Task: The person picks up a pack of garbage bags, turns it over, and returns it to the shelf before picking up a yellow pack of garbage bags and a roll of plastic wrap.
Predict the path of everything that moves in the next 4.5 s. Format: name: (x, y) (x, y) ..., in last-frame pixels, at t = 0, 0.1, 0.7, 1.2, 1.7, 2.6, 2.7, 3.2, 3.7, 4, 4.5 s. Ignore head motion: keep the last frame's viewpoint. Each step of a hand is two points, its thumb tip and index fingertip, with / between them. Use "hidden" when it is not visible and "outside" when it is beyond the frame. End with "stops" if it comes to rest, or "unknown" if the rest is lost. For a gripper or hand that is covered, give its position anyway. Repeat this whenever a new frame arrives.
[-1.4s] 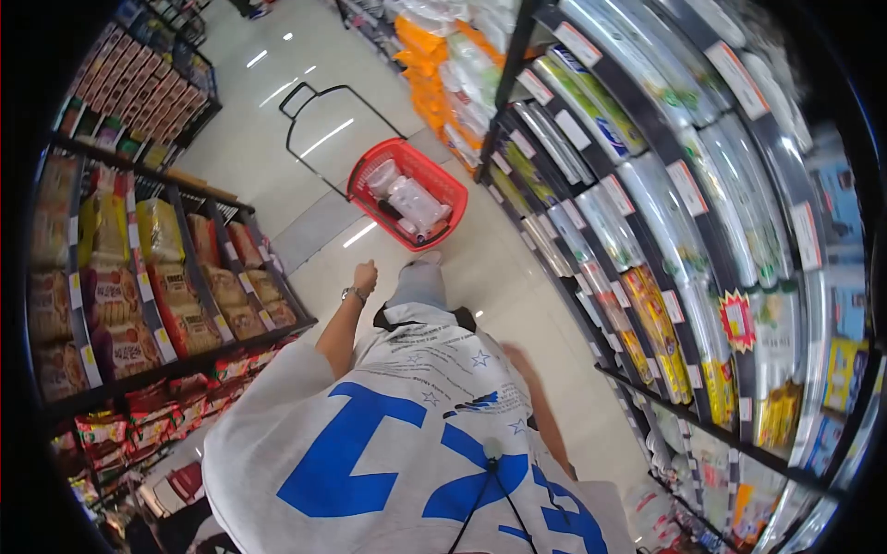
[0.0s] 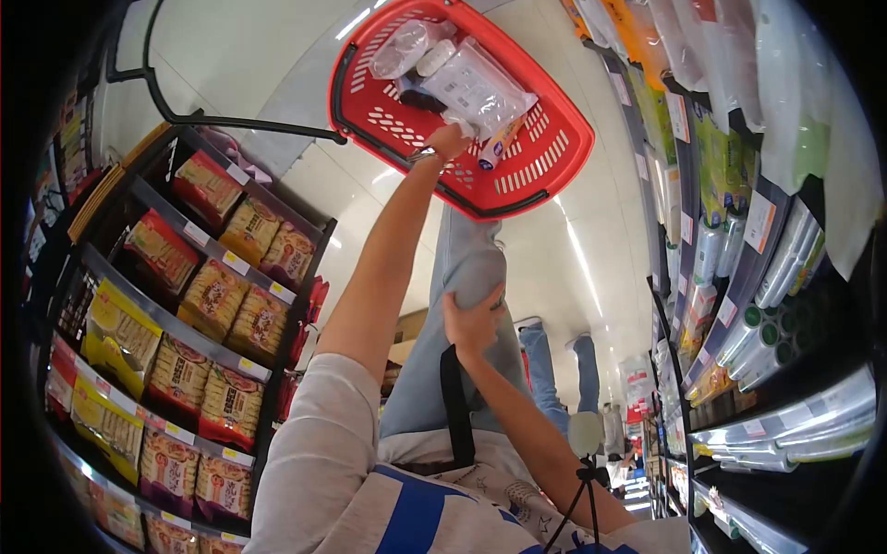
white and orange roll pack of garbage bags: (500, 141) (500, 141) (503, 141) (413, 213) (364, 308) (487, 486) (482, 479) (462, 523) (423, 512) (424, 518) (462, 526)
left hand: (468, 142)/(463, 139) (492, 157)/(493, 152) (501, 180)/(504, 162) (408, 273)/(412, 256) (357, 346)/(339, 329) (452, 534)/(464, 524) (448, 534)/(458, 524) outside outside outside outside
right hand: (453, 297)/(506, 287) (460, 289)/(511, 281) (471, 292)/(517, 286) (454, 323)/(489, 304) (523, 420)/(518, 403) (519, 519)/(511, 505) (516, 507)/(511, 492) (496, 549)/(502, 541) (466, 533)/(465, 534) (469, 542)/(461, 545) outside

